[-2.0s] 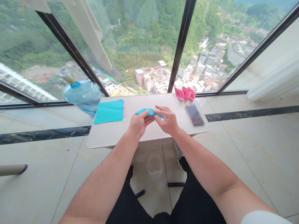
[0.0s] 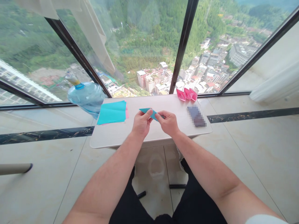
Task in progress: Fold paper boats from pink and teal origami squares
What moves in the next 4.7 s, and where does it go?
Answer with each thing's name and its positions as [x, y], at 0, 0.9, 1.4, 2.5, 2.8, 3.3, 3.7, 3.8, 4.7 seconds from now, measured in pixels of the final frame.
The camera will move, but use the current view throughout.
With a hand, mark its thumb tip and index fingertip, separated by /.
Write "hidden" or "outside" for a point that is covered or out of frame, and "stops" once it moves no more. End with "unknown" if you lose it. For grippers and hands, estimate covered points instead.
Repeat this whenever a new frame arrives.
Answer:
left hand: [154, 110]/[150, 110] [157, 112]/[152, 111] [157, 113]/[153, 113] [146, 106]/[144, 111] [149, 109]/[150, 103] [155, 112]/[151, 110] [151, 113]/[148, 110] [150, 113]/[147, 110] [151, 116]/[146, 112]
right hand: [155, 115]/[155, 118] [156, 114]/[157, 118] [157, 114]/[157, 118] [153, 118]/[155, 123] [155, 117]/[155, 120] [155, 115]/[157, 115] [154, 122]/[155, 118] [154, 124]/[154, 119] [153, 125]/[153, 120]

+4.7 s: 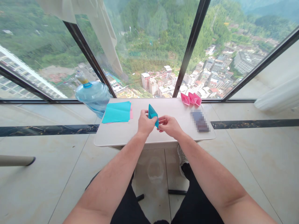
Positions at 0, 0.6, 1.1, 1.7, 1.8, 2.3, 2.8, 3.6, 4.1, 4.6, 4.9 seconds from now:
teal paper boat: [153, 115] [156, 116] [156, 115] [167, 129] [166, 129] [165, 131] [165, 130] [163, 128] [160, 121] [162, 124] [162, 124]
left hand: [155, 118]/[150, 113] [158, 121]/[154, 114] [159, 122]/[156, 113] [165, 125]/[168, 122] [164, 124]/[166, 124] [163, 120]/[160, 128] [162, 124]/[166, 126] [167, 128]/[164, 126] [161, 118]/[159, 117] [160, 123]/[160, 125] [159, 123]/[159, 124]
right hand: [156, 127]/[157, 122] [160, 127]/[160, 123] [159, 126]/[159, 121] [166, 117]/[164, 118] [163, 118]/[163, 119] [164, 117]/[163, 120] [166, 119]/[164, 119] [166, 117]/[165, 120] [163, 119]/[161, 118] [164, 122]/[163, 122] [165, 122]/[163, 123]

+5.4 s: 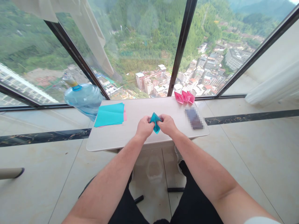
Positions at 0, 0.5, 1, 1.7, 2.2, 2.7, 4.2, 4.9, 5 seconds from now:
teal paper boat: [156, 123] [156, 122] [156, 122] [155, 123] [151, 119] [152, 120] [150, 117] [148, 121] [148, 120]
left hand: [154, 123]/[154, 121] [153, 123]/[154, 121] [154, 124]/[154, 121] [153, 124]/[154, 121] [150, 122]/[150, 118] [151, 121]/[151, 117] [154, 118]/[152, 116] [149, 112]/[146, 114] [147, 112]/[145, 114]
right hand: [158, 122]/[156, 122] [159, 123]/[157, 123] [158, 123]/[156, 121] [157, 123]/[154, 121] [155, 121]/[154, 119] [158, 120]/[155, 120] [150, 121]/[154, 123] [151, 125]/[152, 127] [151, 126]/[152, 127]

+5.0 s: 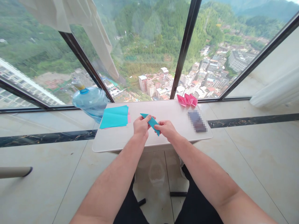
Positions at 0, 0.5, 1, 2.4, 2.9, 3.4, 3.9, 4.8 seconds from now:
teal paper boat: [152, 123] [154, 119] [154, 119] [169, 106] [177, 100] stops
left hand: [151, 115]/[149, 116] [153, 113]/[152, 110] [153, 115]/[151, 114] [157, 117]/[151, 115] stops
right hand: [154, 128]/[156, 129] [155, 121]/[156, 126] [156, 120]/[156, 125] [173, 114]/[172, 118] [180, 105]/[179, 106] [181, 107]/[181, 108] unknown

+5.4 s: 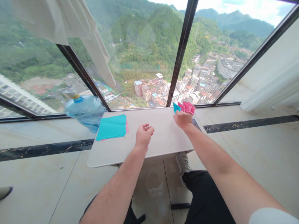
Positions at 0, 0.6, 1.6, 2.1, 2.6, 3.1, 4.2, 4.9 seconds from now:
teal paper sheet: [112, 127] [111, 126] [152, 139] [156, 128] [158, 123] [157, 122] [160, 125] [160, 125]
left hand: [153, 128]/[150, 125] [127, 129]/[120, 128] [142, 129]/[139, 130] [150, 128]/[148, 126] [147, 128]/[145, 121] [152, 127]/[150, 127] [149, 125]/[144, 125] [150, 126]/[145, 124]
right hand: [176, 116]/[176, 115] [151, 137]/[153, 139] [162, 129]/[161, 125] [166, 126]/[165, 121] [167, 126]/[166, 126] [168, 124]/[166, 125] [168, 123]/[173, 127] [168, 124]/[173, 127]

